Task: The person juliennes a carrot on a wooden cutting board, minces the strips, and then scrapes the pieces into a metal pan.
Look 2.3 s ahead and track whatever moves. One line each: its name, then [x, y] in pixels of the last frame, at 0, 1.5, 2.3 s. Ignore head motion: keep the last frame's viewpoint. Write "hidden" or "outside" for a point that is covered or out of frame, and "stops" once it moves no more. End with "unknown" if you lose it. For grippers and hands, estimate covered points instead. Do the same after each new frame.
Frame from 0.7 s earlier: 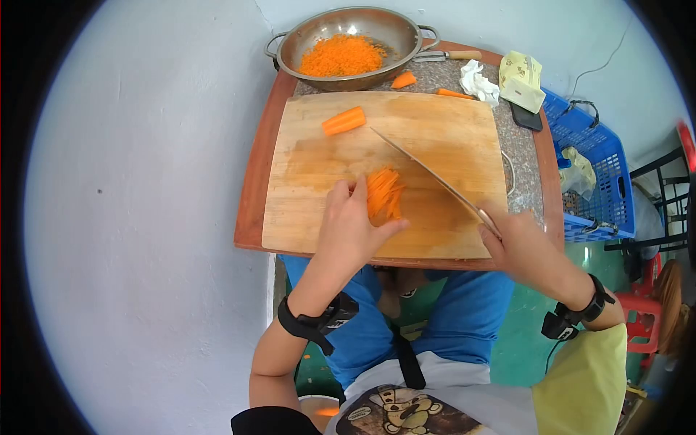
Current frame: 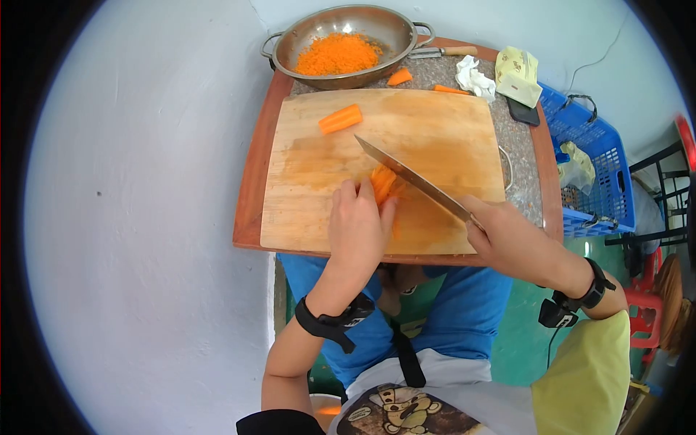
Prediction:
steel kitchen cleaver: [420, 183] [416, 186] [423, 168]

